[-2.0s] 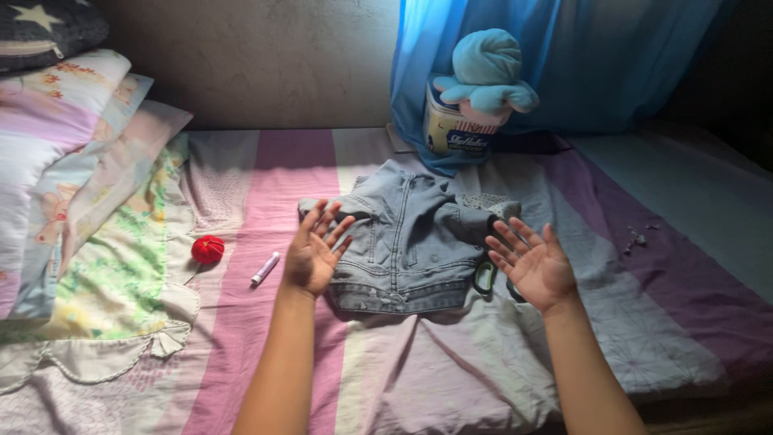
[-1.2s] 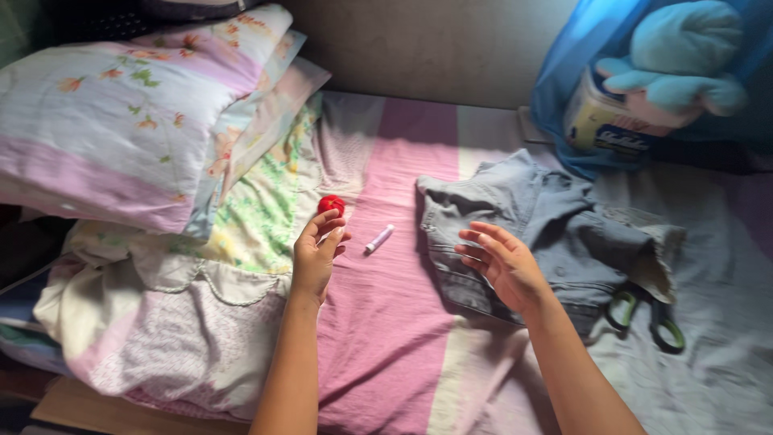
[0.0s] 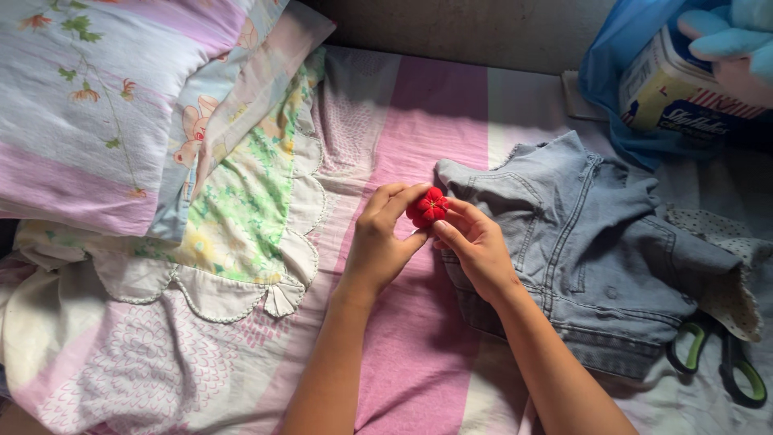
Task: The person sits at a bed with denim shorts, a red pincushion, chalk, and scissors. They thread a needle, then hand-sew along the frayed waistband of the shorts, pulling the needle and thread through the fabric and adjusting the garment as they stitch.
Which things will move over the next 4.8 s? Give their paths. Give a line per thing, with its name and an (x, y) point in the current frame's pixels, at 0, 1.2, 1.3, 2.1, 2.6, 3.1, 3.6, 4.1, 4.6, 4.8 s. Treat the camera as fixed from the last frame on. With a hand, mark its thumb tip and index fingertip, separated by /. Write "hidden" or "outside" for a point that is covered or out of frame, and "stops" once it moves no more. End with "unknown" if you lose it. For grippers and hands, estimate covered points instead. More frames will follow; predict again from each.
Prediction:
red pincushion: (428, 207) (422, 225) (419, 224) (417, 231) stops
sewing needle: (442, 208) (523, 186) (513, 178) (553, 140) (556, 197) (553, 206) (614, 199) (502, 215) (539, 213) (588, 198)
short strand of white thread: hidden hidden hidden hidden (485, 190) (513, 204) (546, 220) (509, 218) (520, 218) (523, 208)
left hand: (430, 234)/(425, 185) (427, 244)/(419, 211) (426, 243)/(417, 211) (508, 218)/(508, 201) (443, 190)/(444, 186) (496, 222)/(492, 197) (506, 236)/(503, 232) (492, 216)/(494, 211) (489, 219)/(494, 216) (468, 214)/(474, 209)
right hand: (439, 223)/(438, 200) (537, 182)/(529, 191) (525, 171)/(517, 180) (566, 135)/(556, 152) (576, 190)/(565, 196) (569, 201)/(559, 202) (644, 181)/(629, 191) (529, 221)/(531, 209) (545, 213)/(546, 211) (599, 192)/(592, 194)

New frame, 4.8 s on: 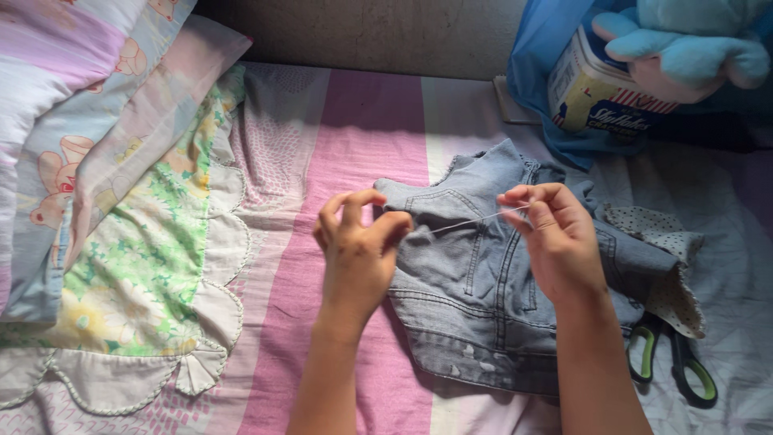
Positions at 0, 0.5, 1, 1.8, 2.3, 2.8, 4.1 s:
sewing needle: (519, 208) (575, 196) (329, 172) hidden hidden (360, 232) (477, 236)
short strand of white thread: (459, 225) (444, 218) (290, 218) (225, 245) (235, 257) hidden (304, 231)
left hand: (404, 236)/(410, 230) (337, 221)/(330, 216) (299, 218)/(295, 216) (218, 238)/(212, 238) (229, 231)/(229, 235) (351, 240)/(359, 242) (466, 238)/(472, 237)
right hand: (529, 202)/(523, 204) (589, 176)/(589, 177) (334, 171)/(340, 153) (342, 197)/(337, 181) (297, 275)/(285, 265) (367, 245)/(365, 234) (497, 227)/(484, 228)

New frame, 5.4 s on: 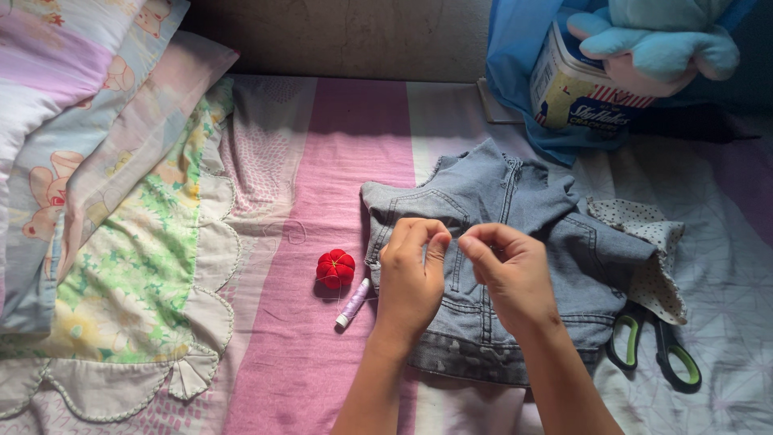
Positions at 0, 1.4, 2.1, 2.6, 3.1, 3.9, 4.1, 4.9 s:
left hand: (444, 232)/(441, 234) (467, 248)/(462, 234) (465, 247)/(460, 235) (465, 247)/(458, 234) (471, 251)/(467, 238) stops
right hand: (464, 241)/(461, 240) (478, 237)/(476, 229) (476, 235)/(473, 226) (475, 235)/(471, 226) (485, 238)/(478, 228) stops

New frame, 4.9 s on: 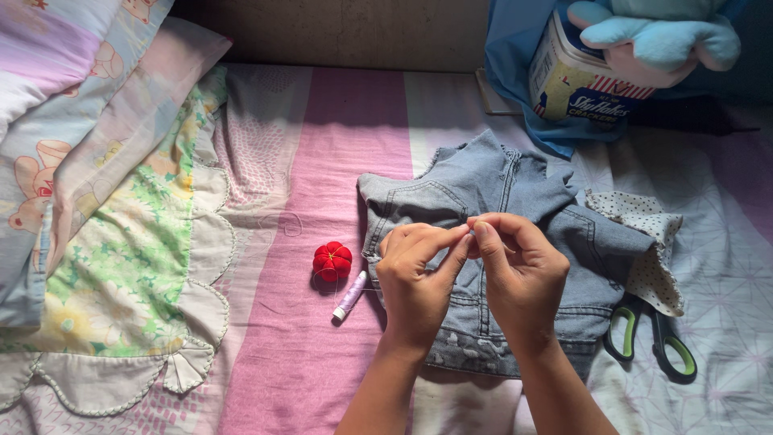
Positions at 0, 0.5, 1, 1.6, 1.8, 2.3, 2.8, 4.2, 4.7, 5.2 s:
slim spool of white thread: (350, 296) (350, 296) (350, 296) (350, 296) (350, 296) (350, 296) (350, 296) (346, 253) (337, 247) (281, 235)
sewing needle: (471, 227) (467, 227) (517, 205) (501, 227) (491, 227) (461, 226) (471, 223) (578, 111) (653, 127) (676, 152)
left hand: (469, 240)/(464, 226) (467, 243)/(465, 227) (455, 238)/(454, 227) (391, 218)/(396, 206) (397, 234)/(420, 215) (463, 246)/(448, 187) (463, 247)/(462, 234) (343, 263)/(343, 238) (346, 259)/(334, 250) (270, 234)/(291, 231)
right hand: (482, 228)/(478, 219) (476, 229)/(473, 221) (524, 208)/(519, 204) (503, 226)/(504, 222) (493, 217)/(493, 211) (471, 228)/(465, 223) (490, 209)/(484, 208) (592, 109)/(581, 110) (672, 122)/(662, 125) (684, 146)/(685, 149)

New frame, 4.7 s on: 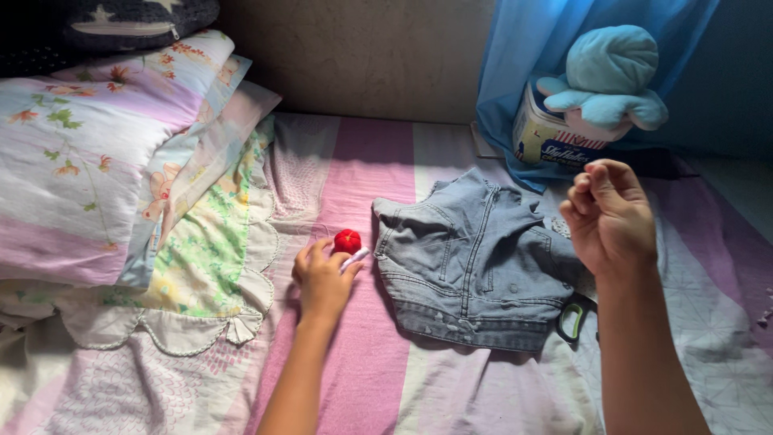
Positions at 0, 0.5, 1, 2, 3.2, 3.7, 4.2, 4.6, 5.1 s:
slim spool of white thread: (354, 259) (312, 244) (338, 250) (375, 261) (387, 262) (358, 261) (313, 260) (291, 268) (277, 283)
sewing needle: (589, 169) (621, 191) (650, 210) (500, 232) (415, 271) (491, 240) (562, 220) (533, 227) (501, 215)
left hand: (361, 270)/(351, 263) (302, 244)/(318, 243) (333, 251)/(346, 252) (378, 262)/(388, 259) (389, 257)/(398, 263) (361, 256)/(367, 258) (317, 257)/(318, 257) (300, 267)/(288, 263) (470, 250)/(468, 231)
right hand: (602, 167)/(595, 168) (627, 186)/(627, 189) (664, 202)/(663, 204) (509, 230)/(503, 234) (424, 280)/(422, 283) (502, 239)/(497, 243) (571, 218)/(564, 219) (542, 229)/(536, 229) (513, 215)/(506, 212)

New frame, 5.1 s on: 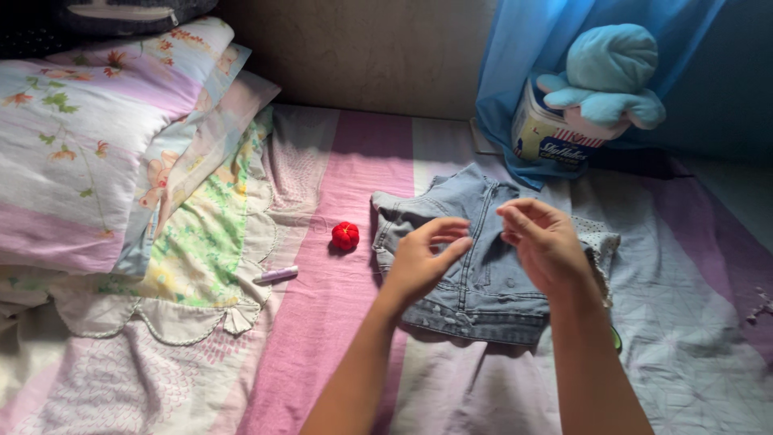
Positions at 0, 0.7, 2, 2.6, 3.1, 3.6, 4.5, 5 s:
sewing needle: (500, 210) (565, 184) (503, 210) (485, 216) (472, 235) (505, 218) (580, 210) (562, 215)
left hand: (469, 244)/(466, 225) (402, 245)/(406, 244) (468, 234)/(469, 225) (473, 238)/(472, 232) (464, 233)/(463, 230) (427, 241)/(432, 253) (353, 221)/(357, 231) (301, 217)/(299, 206)
right hand: (512, 211)/(505, 208) (577, 179)/(573, 180) (512, 212)/(506, 211) (488, 216)/(486, 215) (476, 239)/(480, 236) (505, 216)/(514, 213) (589, 202)/(597, 202) (572, 209)/(580, 208)

